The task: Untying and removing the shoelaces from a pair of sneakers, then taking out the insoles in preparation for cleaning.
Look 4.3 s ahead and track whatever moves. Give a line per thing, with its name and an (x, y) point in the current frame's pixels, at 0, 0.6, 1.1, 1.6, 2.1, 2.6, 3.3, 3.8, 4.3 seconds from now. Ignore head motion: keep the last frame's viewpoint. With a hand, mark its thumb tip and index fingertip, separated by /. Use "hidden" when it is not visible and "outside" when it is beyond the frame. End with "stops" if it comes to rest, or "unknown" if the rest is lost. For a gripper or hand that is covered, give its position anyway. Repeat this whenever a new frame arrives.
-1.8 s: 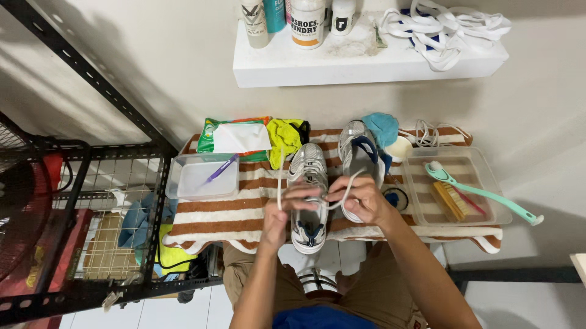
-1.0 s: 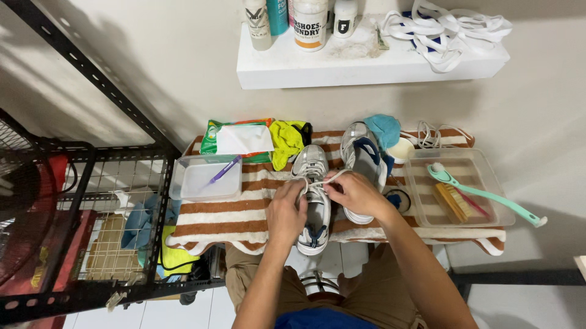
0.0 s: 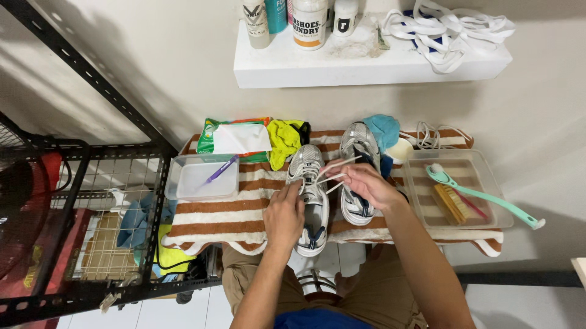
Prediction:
left hand: (298, 202)/(302, 183) (299, 201)/(303, 181) (297, 201)/(303, 183) (308, 194)/(304, 185) (292, 168)/(298, 185) (268, 157)/(284, 189) (260, 179)/(267, 183) (290, 185)/(294, 188) (321, 198)/(303, 181)
right hand: (346, 167)/(350, 181) (366, 164)/(341, 135) (350, 171)/(340, 144) (331, 181)/(333, 186) (324, 197)/(331, 196) (329, 191)/(337, 194) (329, 185)/(340, 192) (331, 187)/(344, 193) (329, 184)/(324, 168)

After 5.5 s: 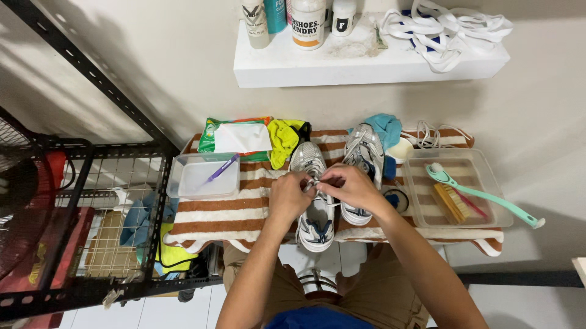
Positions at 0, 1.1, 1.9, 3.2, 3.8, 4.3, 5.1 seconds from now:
white shoelace: (312, 179) (317, 177) (315, 171) (316, 171) (314, 168) (310, 170) (305, 169)
left hand: (313, 188)/(311, 183) (296, 187)/(293, 185) (296, 184)/(292, 183) (297, 184)/(293, 182) (303, 173)/(304, 175) (298, 158)/(303, 174) (242, 146)/(240, 169)
right hand: (319, 188)/(321, 183) (351, 161)/(343, 166) (352, 162)/(351, 160) (367, 153)/(356, 159) (319, 194)/(331, 191) (323, 188)/(328, 192) (335, 183)/(338, 191)

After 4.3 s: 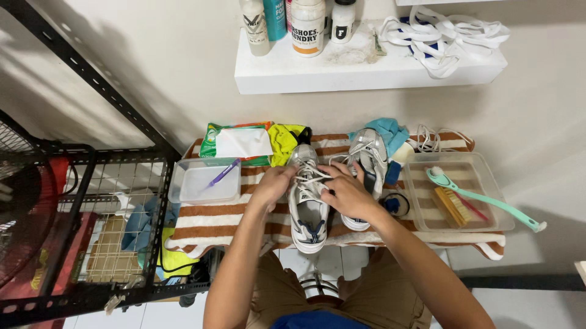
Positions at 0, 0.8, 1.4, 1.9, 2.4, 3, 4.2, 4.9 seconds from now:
left hand: (298, 164)/(303, 179) (242, 152)/(240, 175) (248, 153)/(245, 167) (301, 190)/(297, 198) (278, 164)/(279, 175) (309, 181)/(303, 196) (328, 227)/(321, 227) (308, 183)/(304, 177)
right hand: (322, 193)/(328, 198) (335, 188)/(338, 196) (333, 188)/(336, 196) (335, 188)/(337, 195) (335, 188)/(339, 196) (331, 186)/(338, 196) (322, 218)/(314, 218) (321, 182)/(320, 183)

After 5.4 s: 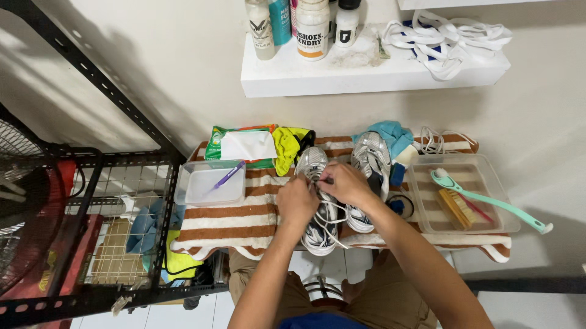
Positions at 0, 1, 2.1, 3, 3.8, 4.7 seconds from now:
white shoelace: (320, 189) (318, 184) (318, 183) (319, 186) (323, 179) (319, 176)
right hand: (319, 187)/(323, 185) (325, 179)/(323, 179) (324, 183)/(323, 182) (328, 178)/(325, 178) (345, 155)/(342, 156) (329, 180)/(339, 176)

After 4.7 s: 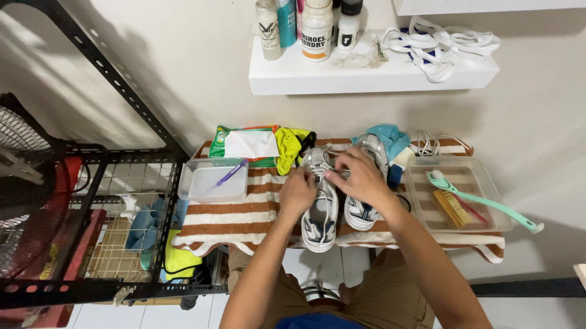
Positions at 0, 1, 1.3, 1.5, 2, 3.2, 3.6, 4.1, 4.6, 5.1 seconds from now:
white shoelace: (320, 172) (308, 164) (308, 161) (306, 161) (324, 170) (322, 166) (327, 159) (328, 151) (319, 166) (313, 165)
left hand: (313, 176)/(310, 178) (256, 132)/(256, 139) (252, 134)/(254, 143) (259, 139)/(259, 144) (323, 176)/(328, 174) (313, 173)/(311, 162) (301, 173)/(301, 174) (294, 175)/(295, 175) (302, 164)/(305, 166) (306, 154)/(301, 166)
right hand: (328, 176)/(338, 172) (334, 175)/(343, 187) (332, 177)/(339, 191) (331, 172)/(336, 186) (337, 171)/(336, 162) (324, 162)/(323, 168) (346, 139)/(334, 143) (393, 118)/(398, 125) (324, 179)/(329, 174) (321, 183)/(330, 188)

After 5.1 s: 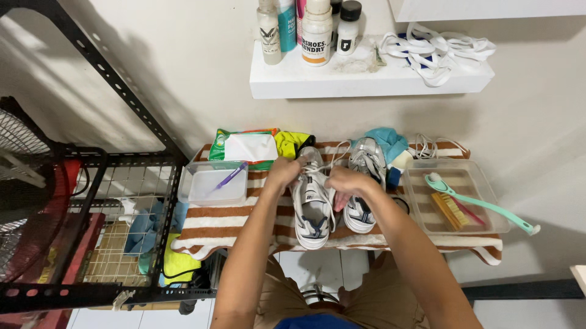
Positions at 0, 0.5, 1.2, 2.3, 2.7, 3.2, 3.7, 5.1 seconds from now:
white shoelace: (313, 169) (303, 168) (296, 162) (313, 168) (313, 166) (322, 163) (332, 156) (313, 161)
left hand: (306, 158)/(302, 170) (266, 138)/(274, 161) (233, 140)/(226, 162) (310, 173)/(305, 171) (306, 177)/(302, 165) (299, 170)/(296, 165) (300, 172)/(297, 167) (309, 162)/(309, 161)
right hand: (322, 187)/(330, 192) (334, 183)/(336, 189) (324, 174)/(330, 188) (317, 170)/(314, 166) (316, 166)/(317, 167) (339, 142)/(327, 154) (383, 118)/(373, 106) (307, 179)/(327, 186)

